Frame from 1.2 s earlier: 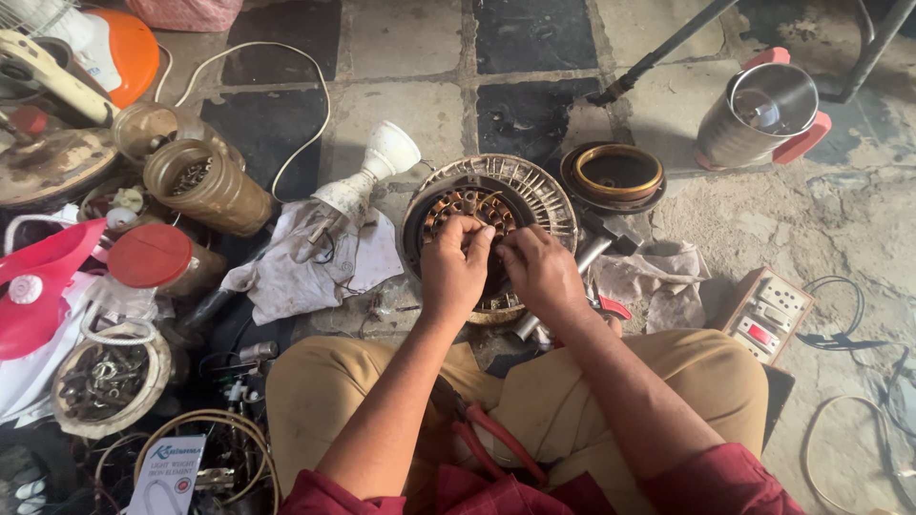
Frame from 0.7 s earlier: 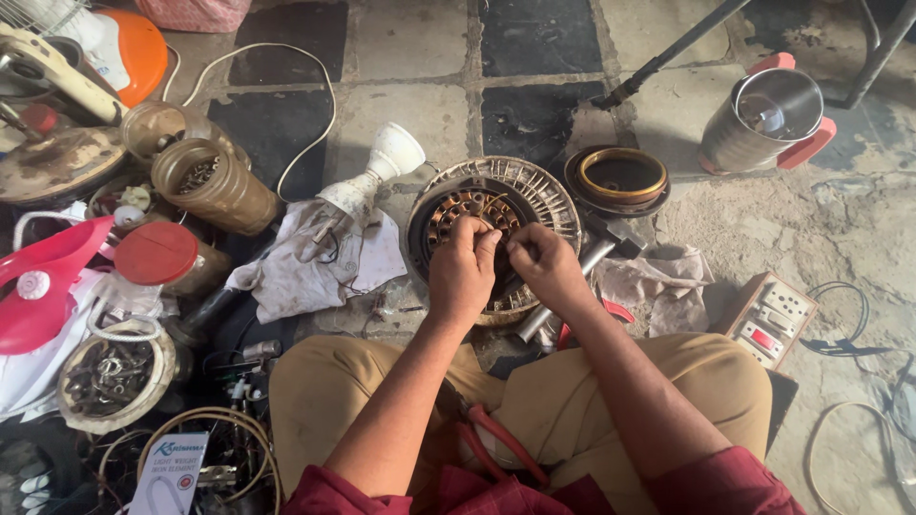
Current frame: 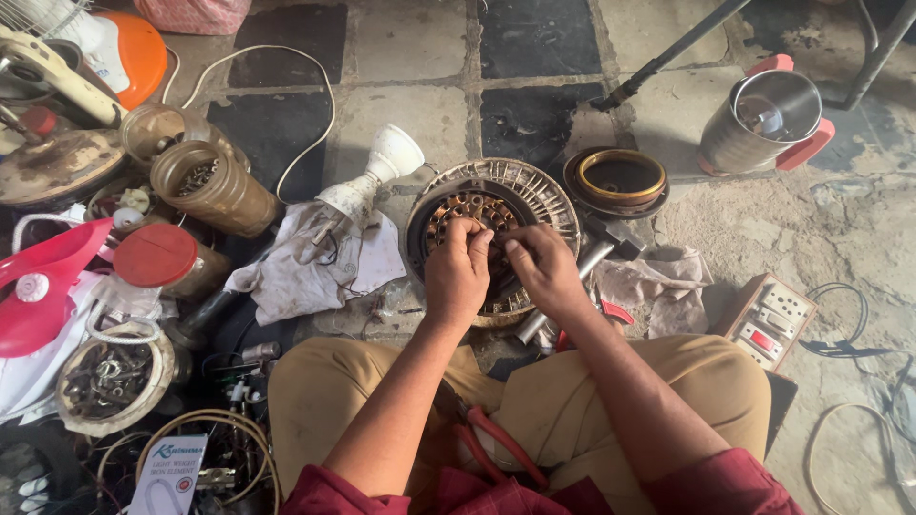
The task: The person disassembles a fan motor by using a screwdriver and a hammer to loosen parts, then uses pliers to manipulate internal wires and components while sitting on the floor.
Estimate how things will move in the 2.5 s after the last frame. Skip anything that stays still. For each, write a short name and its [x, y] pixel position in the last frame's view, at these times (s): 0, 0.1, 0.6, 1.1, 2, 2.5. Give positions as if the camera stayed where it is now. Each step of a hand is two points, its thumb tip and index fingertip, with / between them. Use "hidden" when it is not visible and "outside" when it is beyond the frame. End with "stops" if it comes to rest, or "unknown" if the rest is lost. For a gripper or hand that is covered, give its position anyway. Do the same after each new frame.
left hand: [488, 229]/[477, 231] [488, 230]/[477, 230] [494, 237]/[484, 229] [495, 249]/[499, 227] [498, 240]/[499, 231] [497, 239]/[499, 227]

